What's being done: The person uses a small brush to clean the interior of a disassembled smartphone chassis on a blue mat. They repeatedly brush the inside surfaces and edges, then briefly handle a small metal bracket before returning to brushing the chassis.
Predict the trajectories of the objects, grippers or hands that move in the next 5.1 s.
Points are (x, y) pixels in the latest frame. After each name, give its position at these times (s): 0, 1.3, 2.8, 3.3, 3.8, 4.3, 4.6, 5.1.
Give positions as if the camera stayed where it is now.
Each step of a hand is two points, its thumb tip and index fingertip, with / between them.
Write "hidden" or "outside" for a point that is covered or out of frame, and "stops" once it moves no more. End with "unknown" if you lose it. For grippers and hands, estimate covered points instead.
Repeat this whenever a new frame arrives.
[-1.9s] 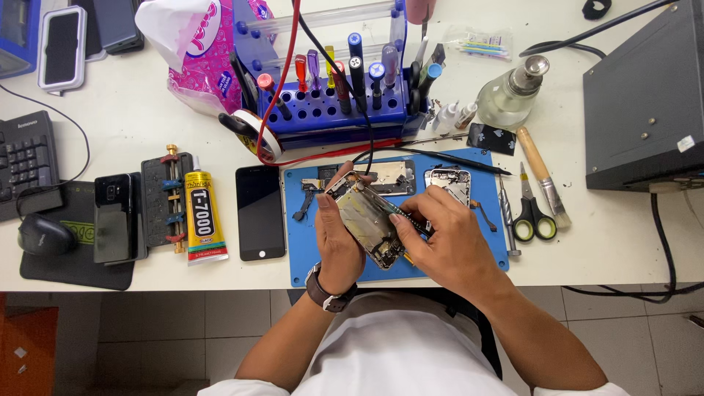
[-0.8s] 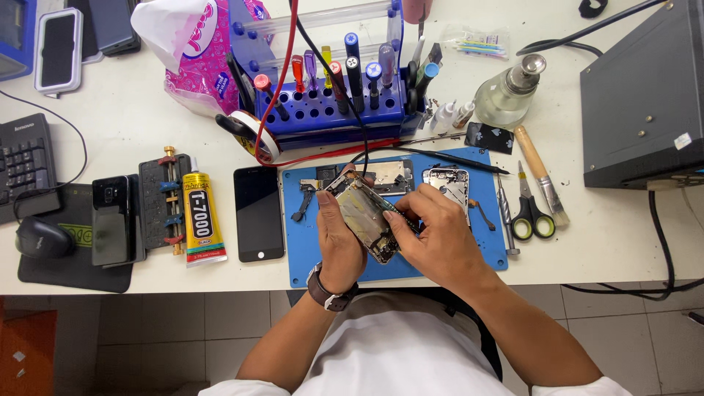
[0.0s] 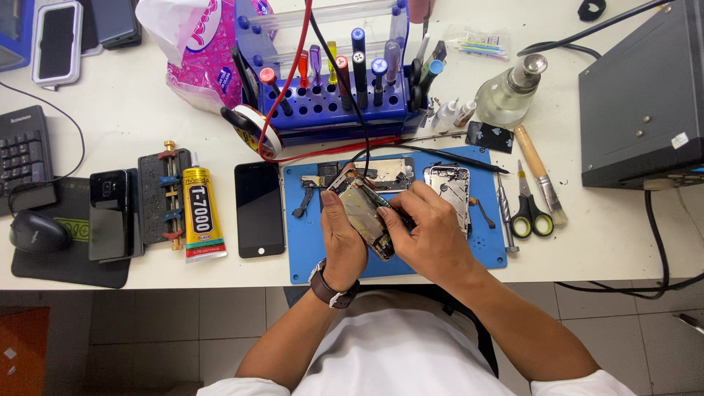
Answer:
disassembled smartphone chassis: (365, 216) (375, 218) (347, 243) (339, 238) (346, 245) (331, 252) (303, 259) (287, 262)
slim green metal tool: (389, 207) (390, 200) (409, 205) (378, 212) (395, 205) (370, 212) (326, 207) (303, 206)
small metal bracket: hidden hidden hidden hidden (369, 195) (345, 202) (303, 201) (282, 204)
left hand: (336, 178)/(347, 166) (341, 193)/(355, 164) (294, 214)/(342, 183) (294, 212)/(332, 187) (305, 215)/(339, 189) (298, 224)/(331, 198) (268, 237)/(300, 206) (246, 243)/(278, 212)
right hand: (384, 206)/(391, 211) (396, 198)/(391, 202) (399, 201)/(396, 201) (365, 210)/(362, 203) (382, 205)/(380, 194) (349, 208)/(341, 199) (306, 201)/(299, 199) (281, 201)/(277, 200)

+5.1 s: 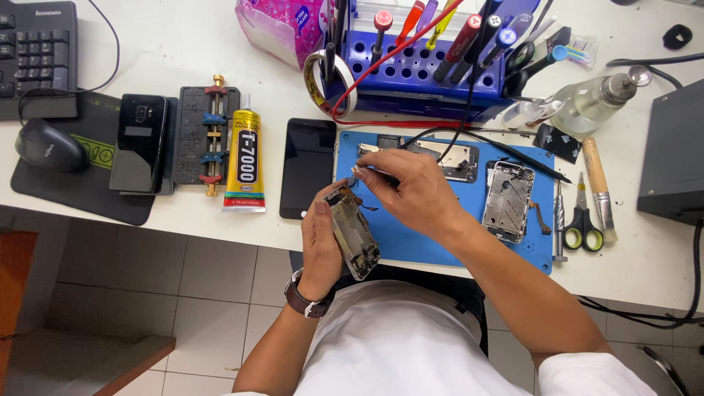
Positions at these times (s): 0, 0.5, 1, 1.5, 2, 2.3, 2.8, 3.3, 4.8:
disassembled smartphone chassis: (353, 232) (346, 230) (336, 231) (345, 231) (410, 245) (461, 243) (473, 239) (479, 228) (390, 227)
slim green metal tool: (383, 176) (381, 170) (379, 164) (378, 158) (504, 185) (549, 151) (571, 125) (574, 105) (544, 90)
left hand: (318, 203)/(348, 177) (311, 202)/(337, 175) (296, 206)/(324, 177) (305, 206)/(333, 177) (386, 214)/(406, 188) (446, 204)/(471, 184) (466, 199)/(485, 185) (471, 183)/(492, 171) (353, 190)/(395, 175)
right hand: (361, 165)/(356, 164) (353, 165)/(353, 165) (352, 162)/(357, 168) (365, 155)/(355, 153) (498, 199)/(498, 190) (546, 161)/(546, 137) (580, 128)/(574, 124) (565, 105)/(594, 80) (453, 214)/(457, 208)

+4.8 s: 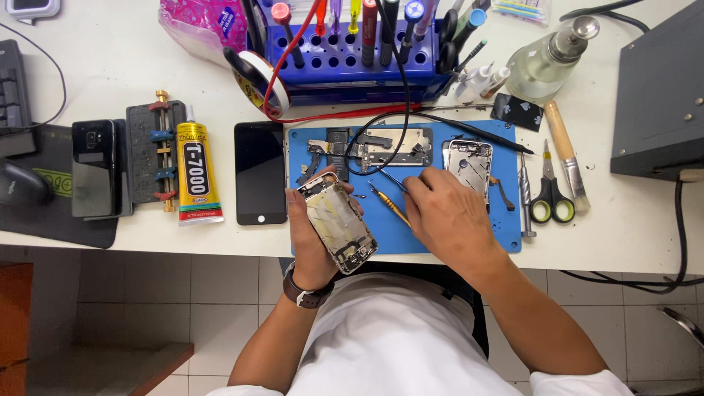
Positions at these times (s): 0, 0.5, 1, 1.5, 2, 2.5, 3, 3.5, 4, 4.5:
disassembled smartphone chassis: (337, 223) (331, 212) (347, 201) (359, 199) (361, 201) (367, 204) stops
thin gold-handled tool: (393, 208) (402, 206) (374, 204) (362, 203) (367, 203) (368, 207) (366, 211) (366, 212) (359, 213) (356, 211)
left hand: (290, 191)/(338, 169) (277, 194)/(309, 161) (329, 217)/(316, 172) (367, 224)/(326, 175) (370, 227)/(329, 178) (375, 227)/(335, 187) (365, 227)/(338, 197) stops
right hand: (410, 201)/(413, 194) (400, 205)/(400, 203) (379, 207)/(370, 199) (371, 213)/(367, 210) (372, 210)/(369, 211) (376, 211)/(372, 213) (376, 217)/(381, 227) (379, 209)/(384, 220) (370, 218)/(378, 227) (375, 214)/(380, 223)

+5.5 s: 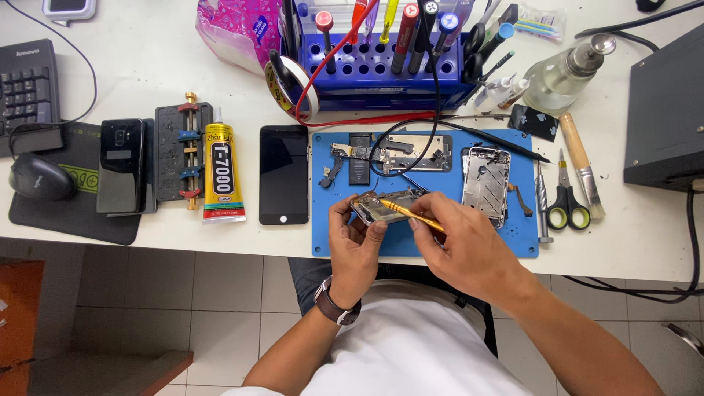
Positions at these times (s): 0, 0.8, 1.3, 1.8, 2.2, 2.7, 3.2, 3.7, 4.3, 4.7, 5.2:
thin gold-handled tool: (410, 215) (403, 221) (401, 219) (394, 217) (389, 211) (388, 212) (385, 210) (390, 208) stops
right hand: (415, 221)/(409, 214) (412, 223)/(410, 227) (410, 224)/(411, 228) (403, 228)/(404, 233) (400, 216)/(416, 226) (399, 218)/(404, 230) (399, 210)/(410, 217) (398, 215)/(408, 217) (402, 214)/(408, 215) (402, 215)/(408, 216) (402, 218)/(412, 221)

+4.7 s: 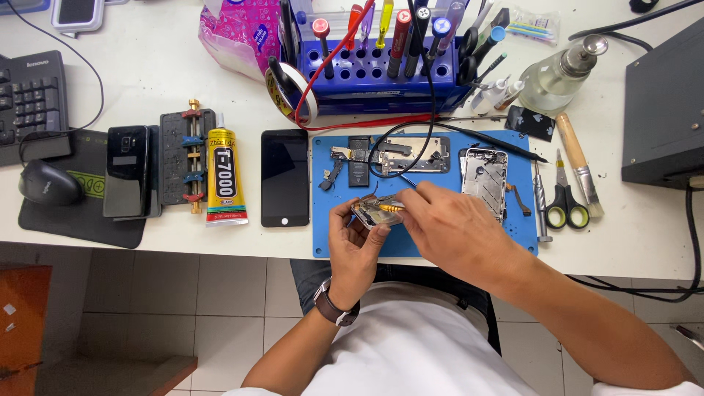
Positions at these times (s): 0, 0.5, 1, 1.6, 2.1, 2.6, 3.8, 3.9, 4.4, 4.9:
disassembled smartphone chassis: (388, 210) (391, 210) (392, 212) (392, 212) (391, 212) (393, 215) (397, 215) (397, 214) stops
thin gold-handled tool: (392, 208) (393, 210) (390, 214) (393, 210) (408, 209) (420, 209) (418, 210) (418, 209) (417, 208) (443, 205)
left hand: (386, 226)/(358, 201) (392, 229)/(361, 202) (395, 231)/(361, 203) (396, 232)/(362, 203) (392, 231)/(358, 199) (388, 239)/(357, 197) (380, 205)/(381, 199) (379, 203)/(380, 202) (387, 197)/(393, 194) (404, 229)/(390, 202)
right hand: (402, 215)/(408, 216) (402, 218)/(411, 221) (400, 218)/(413, 230) (405, 215)/(410, 222) (421, 213)/(418, 211) (429, 211)/(422, 207) (424, 205)/(417, 203) (423, 205)/(415, 202) (423, 203)/(414, 206) (439, 203)/(434, 202)

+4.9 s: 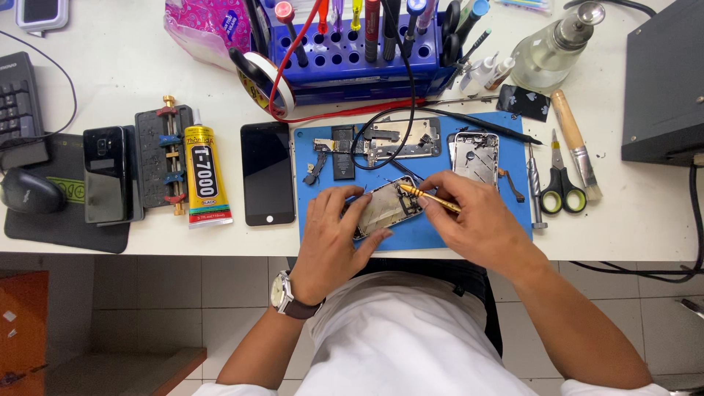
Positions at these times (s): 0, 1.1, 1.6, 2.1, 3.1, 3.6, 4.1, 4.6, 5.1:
thin gold-handled tool: (427, 197) (405, 206) (404, 206) (403, 205) (403, 193) hidden hidden hidden hidden
left hand: (387, 224)/(372, 196) (390, 226)/(391, 208) (391, 225)/(393, 205) (390, 225)/(391, 207) stops
right hand: (422, 196)/(417, 194) (410, 216)/(417, 221) (411, 213)/(418, 222) (409, 213)/(417, 224) (405, 203)/(404, 212) (398, 205)/(406, 205) (400, 202)/(396, 205) (397, 209)/(405, 206) (401, 199)/(413, 211)

